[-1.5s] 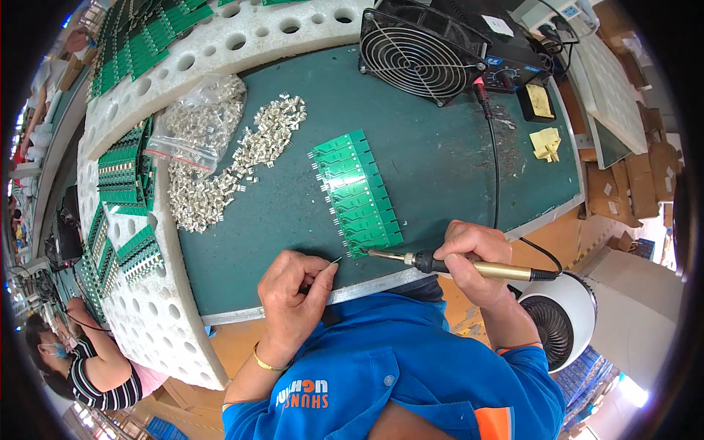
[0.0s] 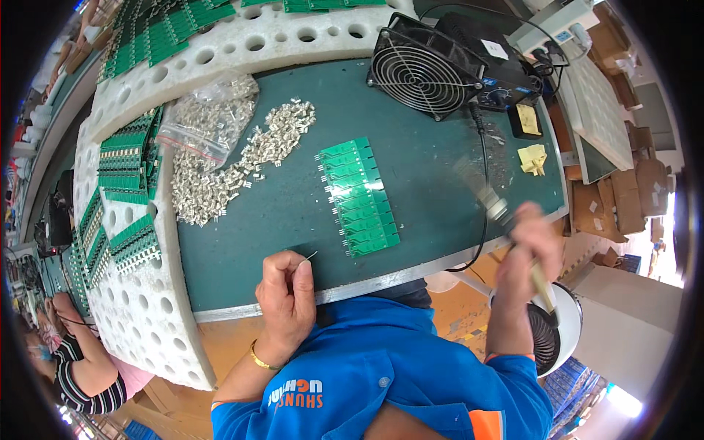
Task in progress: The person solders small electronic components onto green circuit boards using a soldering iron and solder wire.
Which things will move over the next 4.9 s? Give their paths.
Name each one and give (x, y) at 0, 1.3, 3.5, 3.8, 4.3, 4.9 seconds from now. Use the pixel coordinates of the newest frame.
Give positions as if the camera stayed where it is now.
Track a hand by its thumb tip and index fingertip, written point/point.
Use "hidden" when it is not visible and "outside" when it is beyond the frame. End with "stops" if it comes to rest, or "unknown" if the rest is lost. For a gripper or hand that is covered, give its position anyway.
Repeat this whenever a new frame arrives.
gold-handled soldering iron: (515, 238) (425, 311) (429, 306) (428, 306) (434, 308) (418, 266)
short solder wire: (310, 256) (332, 288) (334, 288) (335, 288) (334, 290) (328, 285)
left hand: (303, 261)/(299, 264) (342, 274)/(333, 245) (342, 271)/(337, 245) (343, 271)/(337, 246) (343, 272)/(338, 248) (333, 266)/(330, 248)
right hand: (514, 238)/(515, 234) (403, 311)/(410, 299) (406, 302)/(412, 295) (406, 302)/(412, 295) (416, 304)/(423, 297) (394, 271)/(398, 260)

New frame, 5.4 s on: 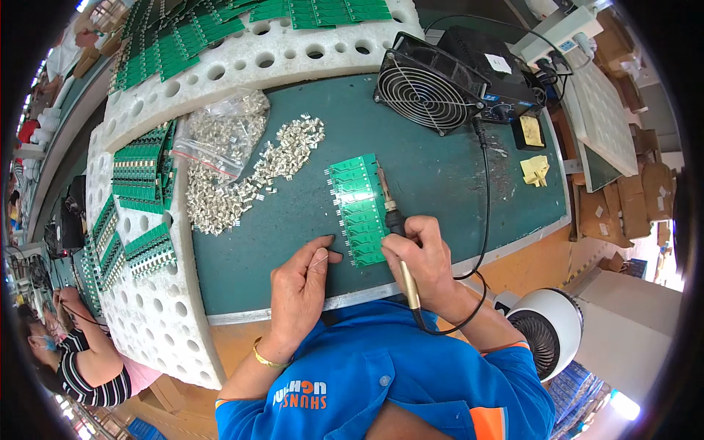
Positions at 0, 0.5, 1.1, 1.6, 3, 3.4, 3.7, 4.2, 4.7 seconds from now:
green circuit board panel: (361, 209) (318, 193) (275, 175) (279, 175) (291, 178) (296, 179) stops
gold-handled soldering iron: (400, 244) (393, 226) (344, 206) (344, 202) (348, 210) (366, 231) (358, 256) (352, 250) (356, 250)
short solder wire: (320, 261) (285, 248) (255, 234) (257, 235) (269, 237) (270, 242) (275, 239) hidden hidden
left hand: (322, 250)/(327, 240) (290, 245)/(308, 233) (257, 233)/(269, 215) (260, 231)/(272, 216) (282, 236)/(276, 211) (292, 240)/(276, 214) (294, 241)/(279, 214) (295, 245)/(279, 214) (297, 247)/(280, 218)
right hand: (386, 253)/(385, 243) (359, 238)/(369, 225) (315, 216)/(317, 206) (318, 217)/(324, 207) (322, 228)/(328, 222) (347, 267)/(350, 246) (347, 289)/(338, 258) (341, 263)/(328, 250) (345, 259)/(331, 249)

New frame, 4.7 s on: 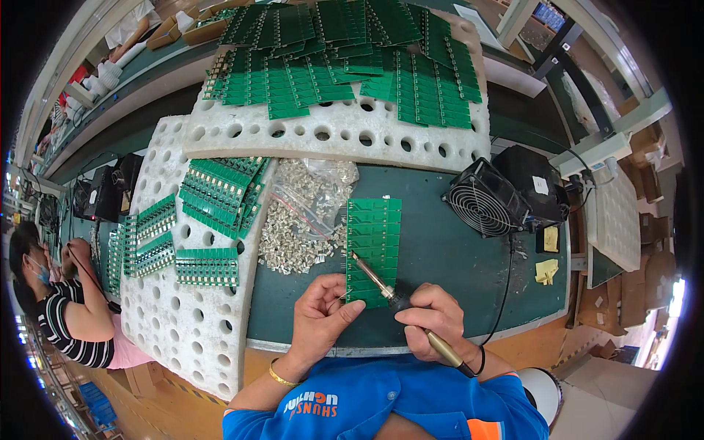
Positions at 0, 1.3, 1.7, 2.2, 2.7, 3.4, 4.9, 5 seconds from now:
green circuit board panel: (373, 252) (375, 266) (373, 265) (373, 268) (376, 270) stops
gold-handled soldering iron: (414, 318) (421, 274) (420, 274) (421, 276) (425, 280) (424, 279) (432, 326) (427, 324)
left hand: (360, 304)/(350, 278) (359, 318)/(353, 287) (350, 317)/(350, 287) (340, 307)/(350, 294) (346, 306)/(356, 296) (348, 305)/(358, 296) (347, 309)/(355, 300) (347, 309)/(355, 301)
right hand: (400, 322)/(399, 315) (389, 280)/(410, 269) (389, 277)/(408, 267) (389, 281)/(410, 272) (393, 284)/(414, 278) (393, 283)/(414, 278) (419, 330)/(416, 315) (415, 330)/(412, 317)

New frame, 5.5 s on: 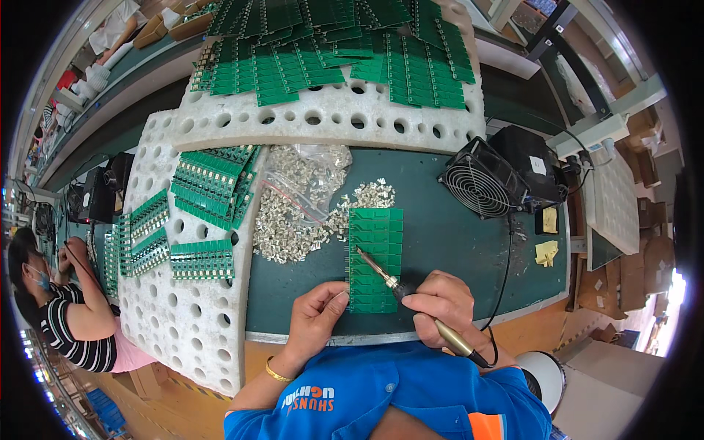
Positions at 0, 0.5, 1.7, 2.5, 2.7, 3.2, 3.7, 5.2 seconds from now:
green circuit board panel: (375, 260) (377, 261) (375, 287) stops
gold-handled soldering iron: (422, 308) (426, 305) (425, 297) (419, 292) (420, 291) (421, 287) (428, 274) (417, 273)
short solder wire: hidden hidden (330, 277) (343, 267) stops
left hand: (344, 297)/(354, 289) (345, 298)/(353, 289) (330, 282)/(325, 283) (335, 270)/(334, 274) stops
right hand: (410, 311)/(405, 300) (417, 306)/(412, 299) (411, 297)/(410, 283) (407, 293)/(405, 281) (407, 293)/(405, 280) (411, 290)/(407, 277) (419, 275)/(413, 268) (396, 289)/(402, 272)

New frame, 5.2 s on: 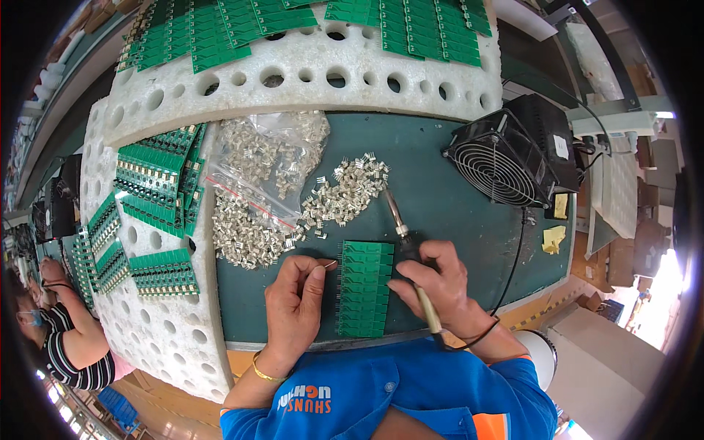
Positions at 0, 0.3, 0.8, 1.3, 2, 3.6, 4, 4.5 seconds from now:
green circuit board panel: (365, 289) (364, 292) (374, 317) (374, 338) (365, 321) (369, 327) (367, 330) (365, 335)
gold-handled soldering iron: (415, 271) (404, 265) (440, 275) (449, 299) (444, 286) (406, 270) (402, 267) (400, 265)
short solder wire: (329, 265) (332, 262) (314, 271) (325, 294) hidden hidden hidden hidden
left hand: (319, 267)/(321, 271) (321, 267)/(321, 270) (303, 277)/(311, 281) (324, 306)/(326, 291) (353, 316)/(345, 287) (358, 311)/(361, 281) (357, 309)/(361, 279) (353, 309)/(360, 279)
right hand: (390, 287)/(398, 271) (380, 273)/(389, 262) (396, 286)/(429, 276) (397, 307)/(442, 300) (398, 294)/(434, 283) (381, 279)/(387, 264) (382, 272)/(382, 257) (378, 271)/(378, 256)

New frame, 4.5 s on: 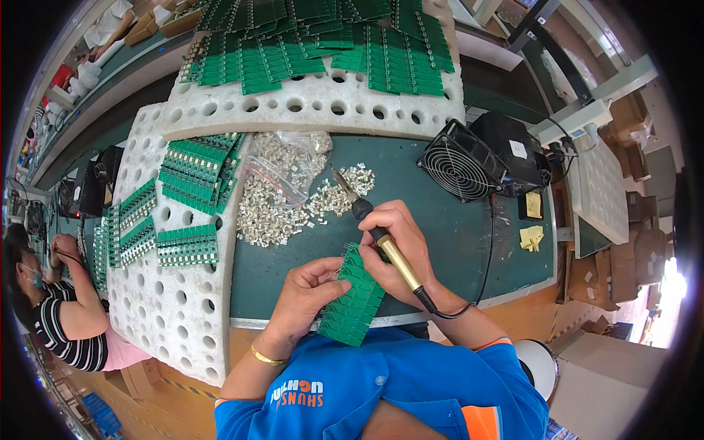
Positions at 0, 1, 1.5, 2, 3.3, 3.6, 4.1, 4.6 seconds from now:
gold-handled soldering iron: (381, 236) (380, 236) (379, 235) (381, 236) (383, 258) (404, 263) (432, 272) (430, 272)
short solder wire: hidden hidden hidden hidden (329, 267) (332, 250) (348, 255) (350, 257)
left hand: (345, 285)/(352, 261) (346, 291)/(352, 266) (344, 289)/(351, 264) (346, 291)/(353, 266) (332, 270)/(330, 263) (333, 255)/(327, 256) (343, 258)/(342, 256) (341, 260)/(344, 255)
right hand: (365, 246)/(362, 224) (363, 254)/(361, 228) (363, 252)/(359, 224) (363, 253)/(361, 227) (375, 261)/(372, 242) (387, 268)/(391, 257) (416, 271)/(415, 268) (415, 269)/(413, 267)

